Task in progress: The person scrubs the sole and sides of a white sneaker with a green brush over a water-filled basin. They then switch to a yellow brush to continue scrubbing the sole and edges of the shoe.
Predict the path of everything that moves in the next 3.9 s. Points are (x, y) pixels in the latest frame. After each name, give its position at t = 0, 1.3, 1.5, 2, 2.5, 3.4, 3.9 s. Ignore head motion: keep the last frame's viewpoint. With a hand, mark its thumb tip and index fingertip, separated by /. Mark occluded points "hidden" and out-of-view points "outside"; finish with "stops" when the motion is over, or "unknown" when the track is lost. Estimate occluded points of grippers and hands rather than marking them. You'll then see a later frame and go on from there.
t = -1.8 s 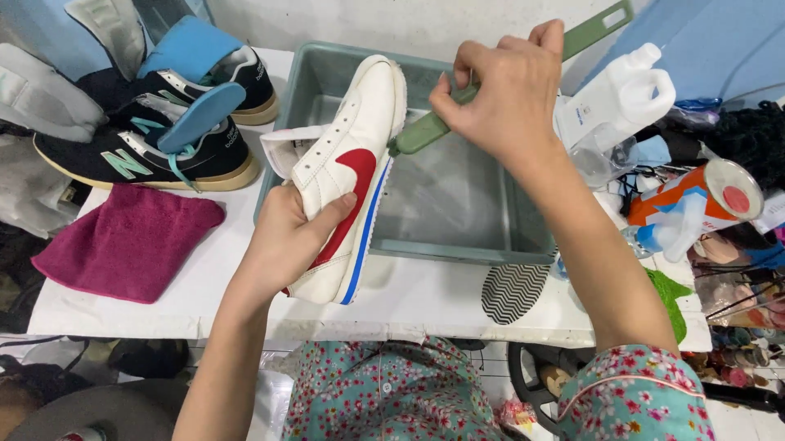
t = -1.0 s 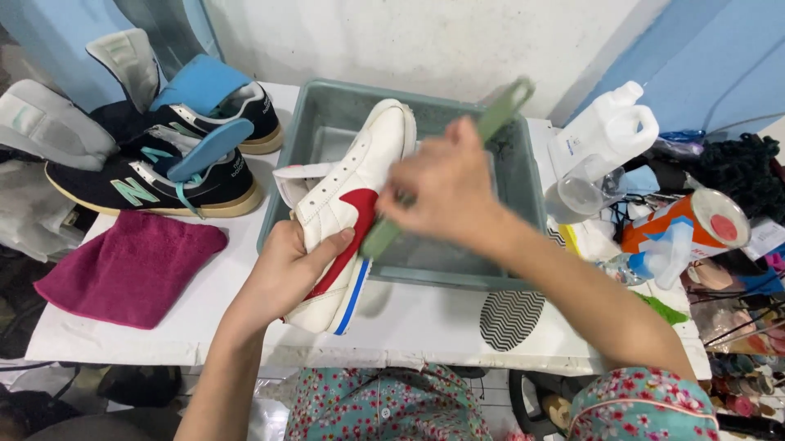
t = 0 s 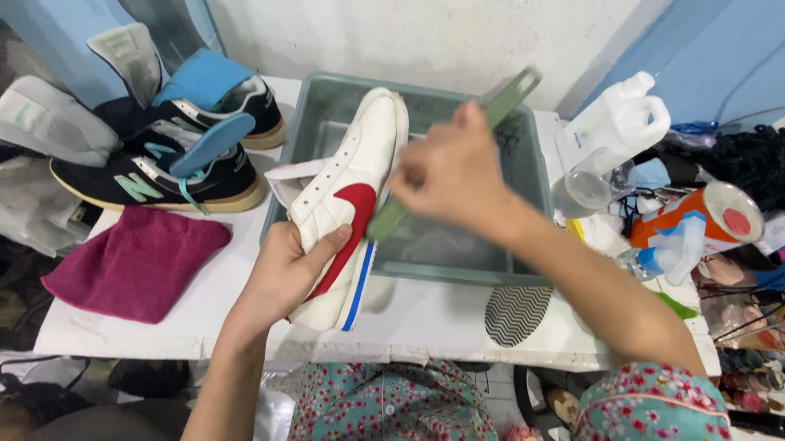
white sneaker with red swoosh: (348, 206) (318, 210) (325, 212) (365, 153) (380, 69) (345, 82) (359, 96)
green long-handled brush: (454, 156) (693, 194) (595, 279) (568, 298) (547, 313) stops
left hand: (342, 221)/(347, 251) (328, 239)/(315, 205) (339, 234)/(323, 200) (381, 184)/(361, 163) (396, 120)/(386, 99) (306, 134)/(326, 100) (313, 148)/(326, 105)
right hand: (396, 172)/(416, 179) (642, 188)/(693, 168) (588, 278)/(609, 265) (536, 280)/(534, 260) (605, 284)/(623, 300) (607, 281)/(611, 271) (595, 278)/(603, 271)

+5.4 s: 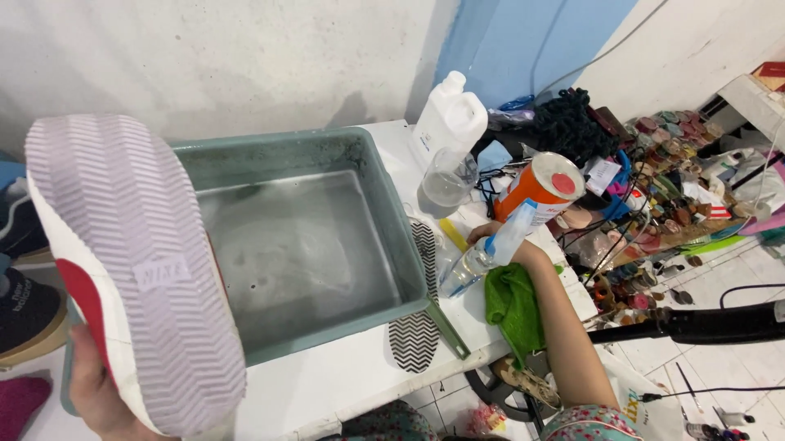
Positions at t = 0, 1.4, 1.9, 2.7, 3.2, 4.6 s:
white sneaker with red swoosh: (135, 272) (241, 332) (237, 338) (241, 348) stops
small yellow brush: (455, 236) (469, 148) (492, 154) (223, 225) (239, 245) (244, 243)
left hand: (76, 332)/(117, 277) (184, 355)/(217, 338) (193, 378)/(236, 371) (178, 373)/(232, 363) (181, 362)/(218, 348) (188, 356)/(223, 360)
right hand: (474, 253)/(467, 248) (481, 158)/(483, 158) (508, 165)/(497, 152) (205, 195)/(245, 198) (233, 208)/(265, 209) (236, 212)/(258, 218)

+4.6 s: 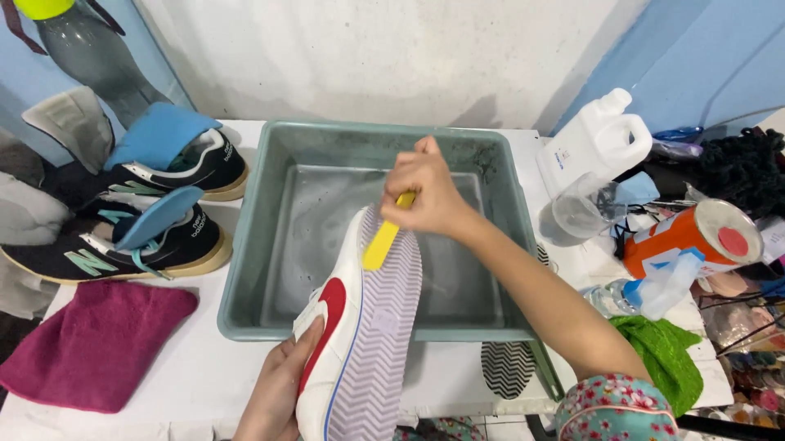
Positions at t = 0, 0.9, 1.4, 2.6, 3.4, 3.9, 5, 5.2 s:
small yellow brush: (388, 233) (389, 227) (389, 219) (425, 250) (435, 270) (432, 272) (427, 289) (412, 263)
left hand: (322, 321)/(345, 332) (325, 318)/(351, 330) (320, 322)/(347, 326) (316, 334)/(339, 336) (304, 334)/(328, 326) (304, 338)/(330, 332) (308, 340)/(331, 328) (307, 340)/(327, 323)
right hand: (385, 202)/(402, 212) (391, 197)/(414, 201) (390, 190)/(395, 202) (447, 292)/(426, 247) (463, 303)/(441, 265) (462, 308)/(437, 268) (446, 333)/(432, 287) (430, 304)/(417, 263)

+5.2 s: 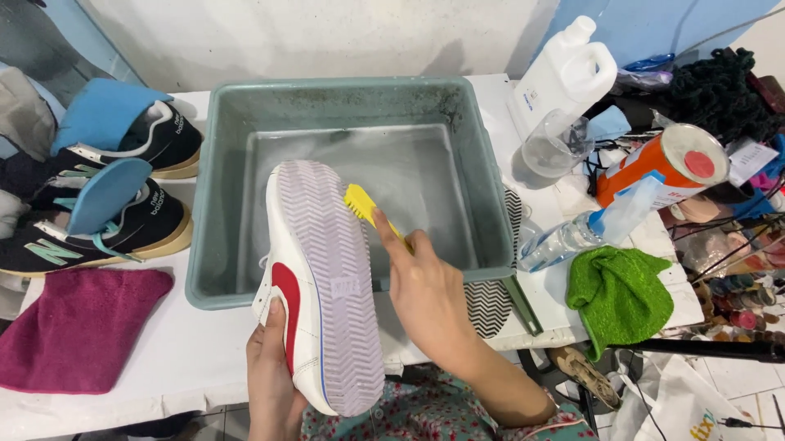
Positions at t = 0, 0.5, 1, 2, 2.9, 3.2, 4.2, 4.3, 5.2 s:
white sneaker with red swoosh: (321, 285) (320, 286) (319, 285) (322, 298) (329, 299) (330, 295) (328, 306) (328, 305) (331, 313)
small yellow brush: (375, 216) (360, 203) (364, 211) (391, 174) (365, 213) (364, 227) (435, 176) (438, 186) (386, 199)
left hand: (276, 301)/(298, 284) (274, 300)/(300, 280) (276, 305)/(304, 282) (275, 317)/(304, 318) (281, 310)/(305, 320) (282, 309)/(306, 317) (271, 328)/(302, 319) (281, 357)/(295, 316) (271, 329)/(314, 335)
right hand: (398, 255)/(379, 214) (385, 238)/(363, 196) (389, 248)/(371, 207) (403, 187)/(385, 164) (391, 252)/(364, 208) (393, 266)/(364, 223) (463, 184)/(446, 182) (467, 190)/(448, 194) (420, 226)/(390, 192)

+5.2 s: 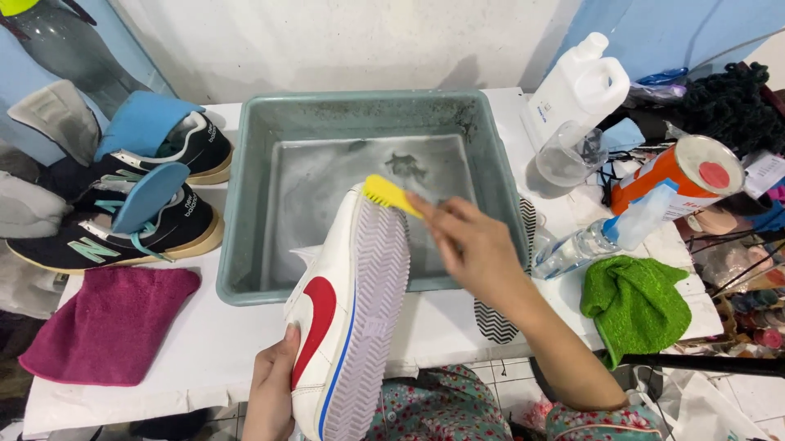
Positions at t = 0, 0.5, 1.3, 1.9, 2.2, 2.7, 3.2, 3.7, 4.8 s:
white sneaker with red swoosh: (351, 312) (347, 310) (354, 308) (352, 307) (353, 312) (349, 311) (354, 312) (353, 300) (292, 77)
small yellow brush: (406, 203) (407, 210) (407, 204) (393, 201) (387, 202) (378, 193) (389, 195) (393, 200) (447, 86)
left hand: (295, 325)/(334, 334) (289, 320)/(322, 342) (297, 319)/(326, 356) (295, 320)/(321, 358) (304, 326)/(328, 366) (298, 323)/(337, 334) (303, 323)/(325, 363) (299, 318)/(337, 319) (228, 73)/(257, 121)
right hand: (438, 229)/(411, 197) (439, 245)/(412, 207) (432, 243)/(415, 200) (418, 241)/(401, 201) (410, 238)/(392, 200) (403, 231)/(384, 191) (410, 228)/(395, 192) (420, 231)/(398, 196) (456, 67)/(462, 104)

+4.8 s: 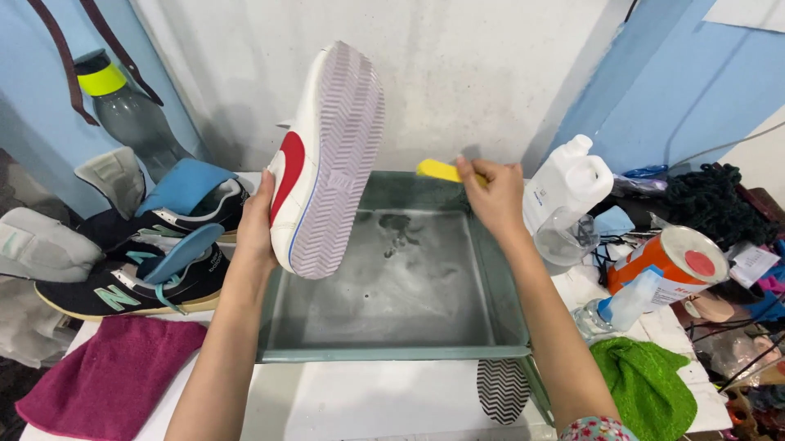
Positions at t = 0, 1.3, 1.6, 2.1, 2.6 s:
white sneaker with red swoosh: (325, 162) (359, 230) (359, 229) (358, 234) (350, 212)
small yellow brush: (451, 173) (444, 169) (437, 175) (429, 185) (431, 197)
left hand: (276, 157)/(291, 194) (337, 207)/(339, 232) (339, 206)/(341, 232) (340, 209)/(339, 238) (323, 190)/(326, 225)
right hand: (460, 158)/(465, 187) (456, 142)/(462, 164) (448, 149)/(457, 168) (439, 154)/(449, 176) (431, 171)/(445, 186)

